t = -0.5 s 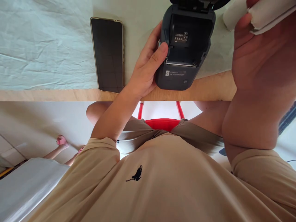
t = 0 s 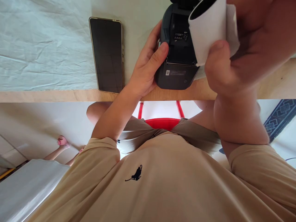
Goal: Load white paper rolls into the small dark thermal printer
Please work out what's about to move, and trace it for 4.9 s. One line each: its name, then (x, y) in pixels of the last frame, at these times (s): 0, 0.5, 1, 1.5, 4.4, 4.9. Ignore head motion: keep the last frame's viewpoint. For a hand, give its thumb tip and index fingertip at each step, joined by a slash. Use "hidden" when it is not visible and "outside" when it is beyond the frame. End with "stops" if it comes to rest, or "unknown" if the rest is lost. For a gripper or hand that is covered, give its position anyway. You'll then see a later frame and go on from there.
small dark thermal printer: (178, 52) (179, 54) (181, 50) (179, 45) (184, 48) (185, 48)
thin white paper roll with wide black core: hidden (197, 31) (187, 43) (181, 45) (181, 77) (180, 78)
left hand: (166, 43)/(174, 23) (169, 44)/(177, 21) (166, 48)/(172, 23) (166, 69)/(164, 20) (153, 37)/(169, 19) (156, 35)/(178, 20)

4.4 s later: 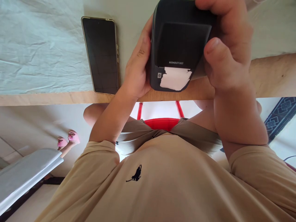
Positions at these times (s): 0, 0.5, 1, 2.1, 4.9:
small dark thermal printer: (179, 46) (180, 47) (180, 49) (180, 47) (178, 52)
thin white paper roll with wide black core: (175, 78) (173, 79) (182, 44) (276, 20) (213, 30)
thick white paper roll with narrow core: outside outside outside outside (194, 32)
left hand: (147, 35)/(162, 15) (150, 34)/(172, 16) (163, 33)/(169, 9) (171, 49)/(175, 20) (161, 60)/(166, 15)
right hand: (212, 49)/(197, 1) (191, 73)/outside outside unknown

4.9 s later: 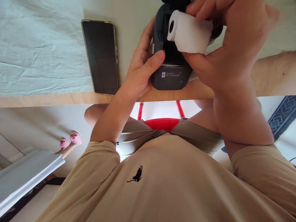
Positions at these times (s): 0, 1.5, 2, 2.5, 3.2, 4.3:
small dark thermal printer: (175, 52) (176, 48) (173, 41) (174, 43) (175, 46) (174, 43)
thick white paper roll with narrow core: (190, 32) (176, 50) (174, 57) (171, 77) (172, 80) (174, 40)
left hand: (159, 60)/(163, 16) (161, 82)/(153, 13) (177, 71)/(180, 1) (151, 63)/(157, 17) (146, 48)/(162, 15) (150, 38)/(164, 17)
right hand: (198, 43)/(193, 23) outside (223, 29)/(197, 31) (194, 54)/(189, 7) (196, 57)/(188, 16) unknown

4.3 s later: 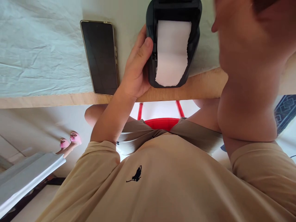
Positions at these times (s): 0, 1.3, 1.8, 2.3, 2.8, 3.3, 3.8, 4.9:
small dark thermal printer: (173, 43) (176, 46) (176, 47) (171, 44) (168, 42) (163, 44) (164, 44) (167, 47)
thin white paper roll with wide black core: hidden hidden hidden hidden hidden (209, 37) (209, 44) (209, 58)
thick white paper roll with narrow core: (173, 41) hidden hidden (245, 6) stops
left hand: (149, 39)/(163, 18) (156, 43)/(162, 20) (156, 44)/(163, 22) (140, 37)/(159, 33) (137, 35)/(154, 35) (134, 32)/(153, 28) (137, 32)/(157, 30) (137, 37)/(155, 38)

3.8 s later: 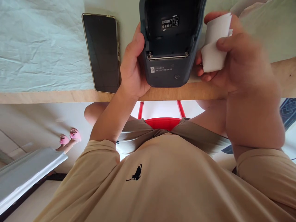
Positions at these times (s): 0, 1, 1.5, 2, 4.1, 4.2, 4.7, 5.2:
small dark thermal printer: (170, 41) (173, 44) (175, 44) (178, 48) (178, 42) (178, 42) (180, 43) (182, 42)
thin white paper roll with wide black core: (216, 42) (216, 57) (220, 43) (209, 13) (177, 70) (177, 72) (175, 78) (177, 77)
left hand: (142, 27)/(164, 25) (142, 32)/(161, 34) (150, 32)/(164, 19) (163, 43)/(170, 20) (120, 40)/(155, 32) (114, 47)/(151, 39) (171, 52)/(169, 2) (157, 63)/(159, 6)
right hand: (217, 49)/(208, 18) (211, 68)/(206, 43) (220, 54)/(213, 21) (224, 31)/(204, 6) (208, 55)/outside (216, 54)/outside (198, 52)/outside (199, 54)/outside

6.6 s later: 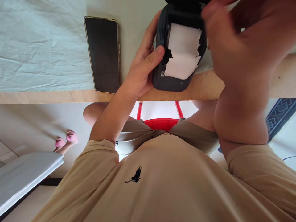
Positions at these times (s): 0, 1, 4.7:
small dark thermal printer: (180, 48) (176, 41) (173, 47)
thin white paper roll with wide black core: (184, 43) (232, 15) hidden
left hand: (156, 56)/(165, 17) (153, 35)/(160, 12) (157, 55)/(159, 9)

